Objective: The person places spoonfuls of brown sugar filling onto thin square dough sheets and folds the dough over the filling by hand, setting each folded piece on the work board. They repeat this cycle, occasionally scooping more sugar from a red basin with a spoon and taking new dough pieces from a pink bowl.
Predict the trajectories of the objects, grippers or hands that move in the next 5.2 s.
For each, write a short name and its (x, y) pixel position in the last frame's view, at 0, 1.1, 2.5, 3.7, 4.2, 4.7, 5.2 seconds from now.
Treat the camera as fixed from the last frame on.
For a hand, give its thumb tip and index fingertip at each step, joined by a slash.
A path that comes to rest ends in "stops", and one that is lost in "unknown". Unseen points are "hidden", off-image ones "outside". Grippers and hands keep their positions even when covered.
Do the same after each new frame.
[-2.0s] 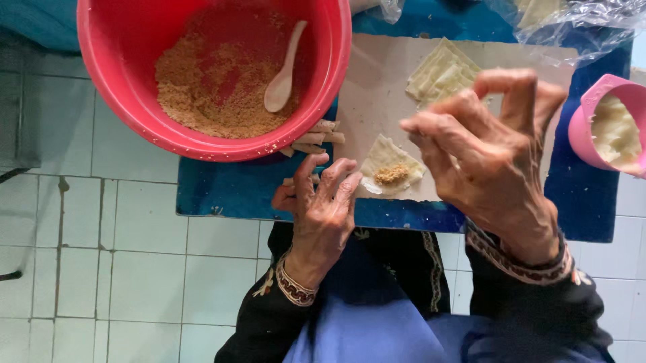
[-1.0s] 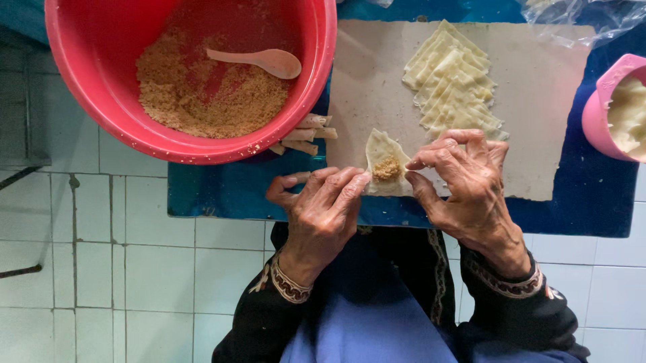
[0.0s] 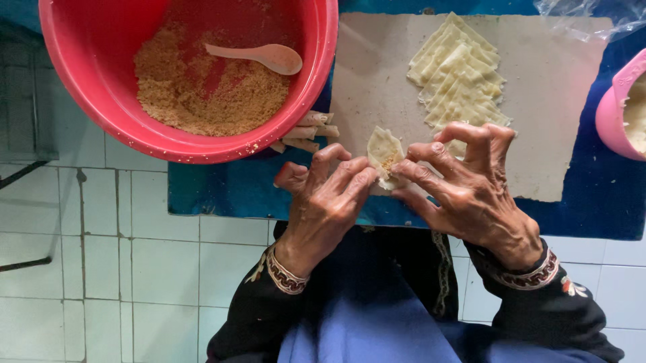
thin dough wrapper: (386, 159) (382, 146) (383, 142) (379, 103) (297, 144) (304, 151) (304, 151)
left hand: (365, 183)/(374, 171) (361, 171)/(374, 154) (358, 169)/(375, 142) (323, 177)/(313, 179) (301, 176)/(278, 157) (326, 170)/(312, 158) (438, 176)/(449, 148)
right hand: (399, 189)/(399, 169) (397, 167)/(388, 150) (396, 151)/(392, 146) (387, 119)/(382, 73) (311, 171)/(303, 147) (462, 165)/(463, 163) (500, 126)/(506, 117)

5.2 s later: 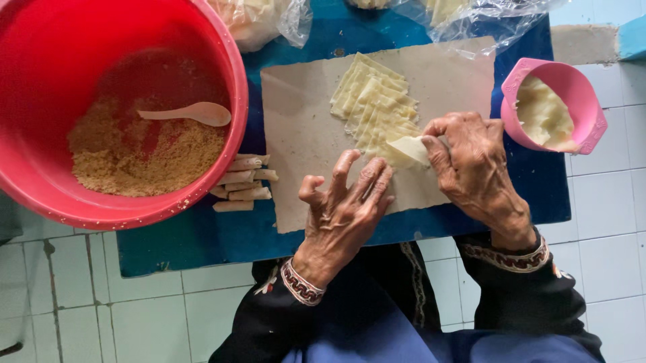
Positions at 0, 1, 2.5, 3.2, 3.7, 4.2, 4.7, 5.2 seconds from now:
white plastic spoon: (191, 113) (191, 113) (242, 81) (231, 101) (224, 95) (269, 72) (352, 162) (344, 177)
thin dough wrapper: (410, 149) (315, 182) stops
left hand: (384, 194)/(386, 167) (309, 205)/(309, 200) (321, 209)/(312, 190) (325, 206)/(316, 187) (310, 207)/(296, 185) (305, 205)/(293, 185) (298, 211)/(294, 204) (300, 211)/(303, 204)
right hand: (425, 141)/(428, 133) (319, 164)/(313, 154) (234, 72)/(222, 48) (226, 91)/(226, 84) (205, 80)/(225, 81) (263, 63)/(270, 57) (351, 164)/(353, 153) (356, 168)/(351, 168)

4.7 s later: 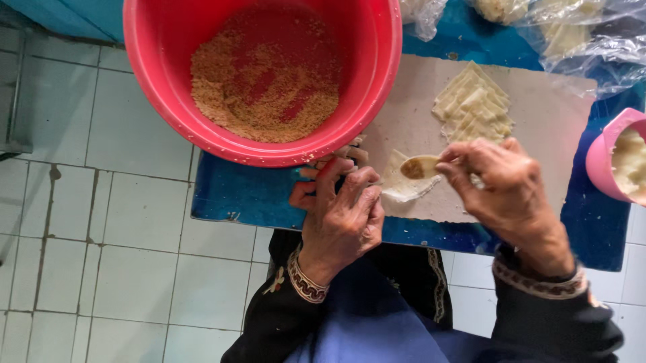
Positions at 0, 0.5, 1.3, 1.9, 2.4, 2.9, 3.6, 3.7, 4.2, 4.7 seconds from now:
white plastic spoon: (428, 166) (416, 179) (446, 135) (291, 77) stops
left hand: (373, 199)/(377, 191) (373, 199)/(383, 193) (378, 199)/(389, 192) (378, 200)/(392, 193) (379, 199)/(405, 178) (389, 201)/(397, 191) (388, 202)/(390, 199) (387, 199)/(393, 195) (386, 195)/(390, 191) (385, 197)/(390, 189)
right hand: (438, 168)/(445, 158) (442, 173)/(443, 171) (471, 141)/(475, 133) (435, 159)/(437, 150) (431, 185)/(438, 179) (415, 197)/(419, 180) (419, 198)/(409, 180) (417, 192)/(409, 179) (412, 195)/(419, 174) (414, 193)/(415, 179)

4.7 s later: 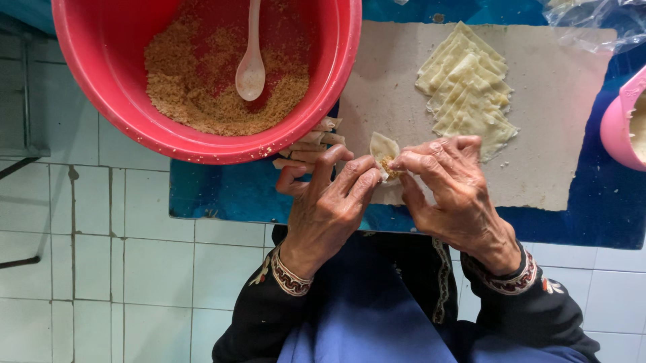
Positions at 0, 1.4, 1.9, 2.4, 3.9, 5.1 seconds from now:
thin dough wrapper: (385, 157) (381, 148) (380, 147) (379, 145) hidden hidden
left hand: (371, 179)/(375, 171) (369, 170)/(375, 158) (370, 167)/(374, 153) (369, 162)/(373, 148) (341, 158)/(359, 133) (372, 203)/(345, 160)
right hand: (402, 174)/(398, 159) (398, 169)/(383, 156) (394, 173)/(384, 156) (388, 162)/(383, 149) (373, 157)/(380, 118) (477, 164)/(481, 149)

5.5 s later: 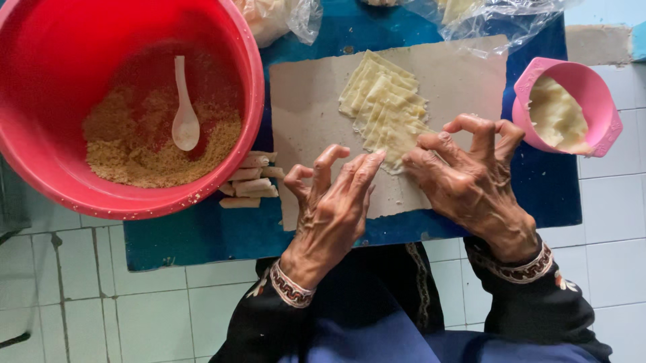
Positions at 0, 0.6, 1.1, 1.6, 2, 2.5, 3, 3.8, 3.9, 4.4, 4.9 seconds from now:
white plastic spoon: (185, 111) (185, 111) (185, 111) (185, 111) (185, 111) (185, 111) (185, 111) (193, 133) (178, 130) (331, 123) (357, 169)
thin dough wrapper: (400, 151) (400, 151) (394, 146) (426, 114) (420, 86) (340, 178) stops
left hand: (369, 184)/(381, 149) (366, 177)/(380, 143) (365, 178)/(377, 145) (368, 179)/(381, 148) (377, 182)/(377, 142) (316, 207)/(320, 202) (318, 198)/(317, 191) (319, 202)/(315, 187) (318, 199)/(313, 186) (317, 206)/(308, 187) (315, 204)/(306, 186)
right hand: (410, 165)/(412, 159) (408, 164)/(407, 158) (404, 160)/(409, 151) (448, 94)/(452, 94) (435, 65)/(441, 61) (352, 226)/(342, 209) (221, 90)/(200, 85) (204, 119)/(202, 112) (182, 115)/(190, 112) (356, 113)/(350, 108) (376, 166)/(376, 156)

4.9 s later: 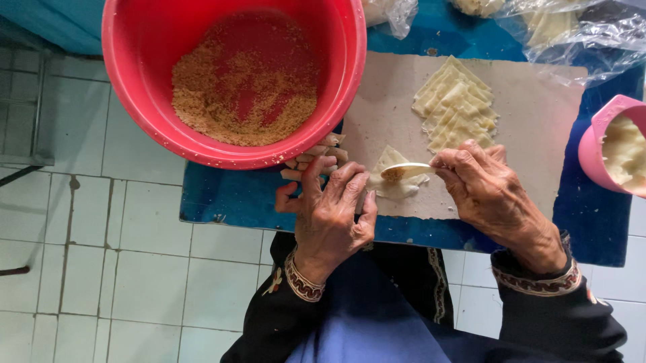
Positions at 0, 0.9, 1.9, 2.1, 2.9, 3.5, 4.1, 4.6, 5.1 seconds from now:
white plastic spoon: (412, 169) (420, 170) (364, 83) (263, 99) (284, 94) stops
thin dough wrapper: (397, 175) (397, 175) (397, 175) (397, 175) (401, 178) (393, 175) (389, 167) (388, 163) (389, 161)
left hand: (367, 194)/(365, 175) (373, 191)/(364, 179) (372, 192)/(373, 185) (376, 193)/(378, 183) (375, 192)/(389, 182) (373, 192)/(383, 188) (381, 183)/(387, 175) (381, 190)/(385, 173) (383, 185)/(385, 170)
right hand: (436, 170)/(440, 160) (446, 174)/(449, 165) (411, 80)/(402, 77) (291, 95)/(277, 86) (420, 183)/(425, 176) (410, 195)/(404, 175) (405, 186)/(398, 176) (397, 178)/(395, 164) (399, 175)/(394, 166)

